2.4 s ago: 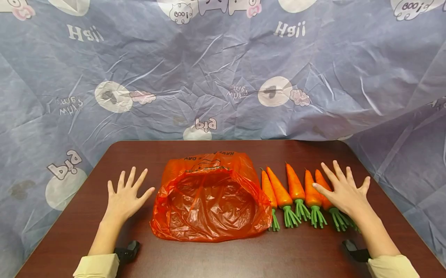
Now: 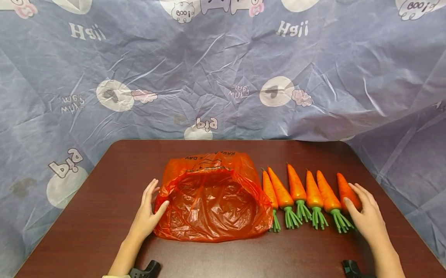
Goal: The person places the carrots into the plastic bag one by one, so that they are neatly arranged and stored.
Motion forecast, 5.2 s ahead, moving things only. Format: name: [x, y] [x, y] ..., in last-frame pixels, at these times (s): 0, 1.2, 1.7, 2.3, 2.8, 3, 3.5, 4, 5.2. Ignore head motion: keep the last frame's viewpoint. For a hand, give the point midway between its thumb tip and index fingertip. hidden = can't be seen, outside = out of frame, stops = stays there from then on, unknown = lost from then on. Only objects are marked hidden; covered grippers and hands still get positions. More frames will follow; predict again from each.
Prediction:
orange carrot with green stalks: [348, 197] [358, 198] [359, 200] [363, 202] [360, 198] [357, 195] [349, 192] [325, 188] [285, 200]
right hand: [353, 190] [359, 200] [361, 203] [365, 205] [363, 201] [361, 199] [352, 195] [330, 192] [290, 205]

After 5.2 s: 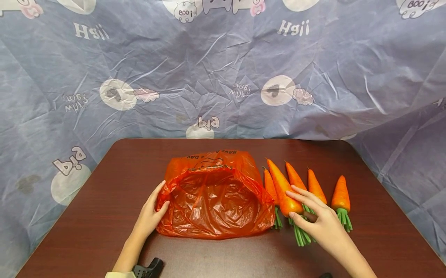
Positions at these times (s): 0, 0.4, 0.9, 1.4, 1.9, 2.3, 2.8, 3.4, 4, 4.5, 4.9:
orange carrot with green stalks: [286, 197] [274, 202] [255, 208] [241, 210] [229, 213] [213, 211] [204, 207] [186, 202] [180, 197] [176, 199] [176, 199]
right hand: [292, 202] [279, 209] [259, 216] [245, 218] [231, 220] [216, 218] [205, 212] [186, 205] [179, 199] stops

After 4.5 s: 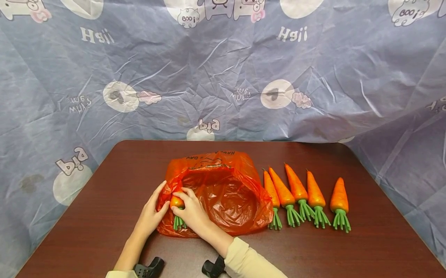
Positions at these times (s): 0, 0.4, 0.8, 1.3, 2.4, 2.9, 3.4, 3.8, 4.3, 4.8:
right hand: [177, 200] [177, 200] [177, 199] [179, 197] [190, 192] [203, 190] [217, 191] [230, 190] [244, 193] [259, 194]

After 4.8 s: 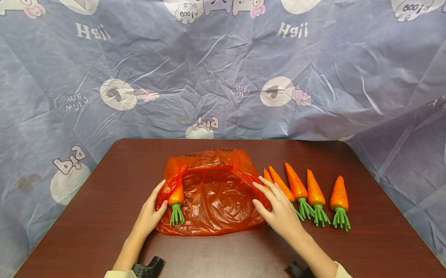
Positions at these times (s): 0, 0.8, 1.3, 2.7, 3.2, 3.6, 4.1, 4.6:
orange carrot with green stalks: [339, 197] [339, 197] [339, 197] [339, 196] [340, 197] [339, 198] [338, 199] [326, 199]
right hand: [259, 193] [293, 186] [309, 182] [338, 196] [338, 198] [338, 199] [336, 200] [324, 200]

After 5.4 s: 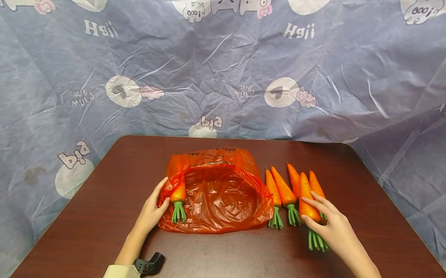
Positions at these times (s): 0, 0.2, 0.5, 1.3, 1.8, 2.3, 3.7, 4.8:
orange carrot with green stalks: [309, 205] [302, 206] [294, 207] [273, 213] [257, 217] [243, 218] [211, 197] [195, 190]
right hand: [306, 208] [300, 210] [293, 213] [272, 222] [256, 226] [243, 226] [210, 204] [194, 194]

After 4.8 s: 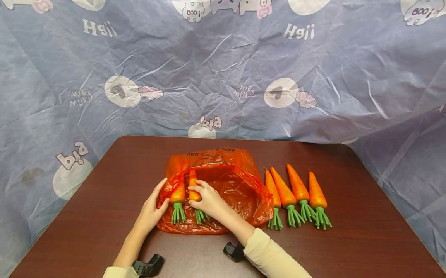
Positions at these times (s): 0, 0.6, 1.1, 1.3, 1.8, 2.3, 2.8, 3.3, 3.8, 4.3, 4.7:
right hand: [193, 194] [189, 192] [189, 191] [190, 191] [190, 190] [196, 189] [205, 189] [216, 191] [228, 193] [244, 194] [258, 195]

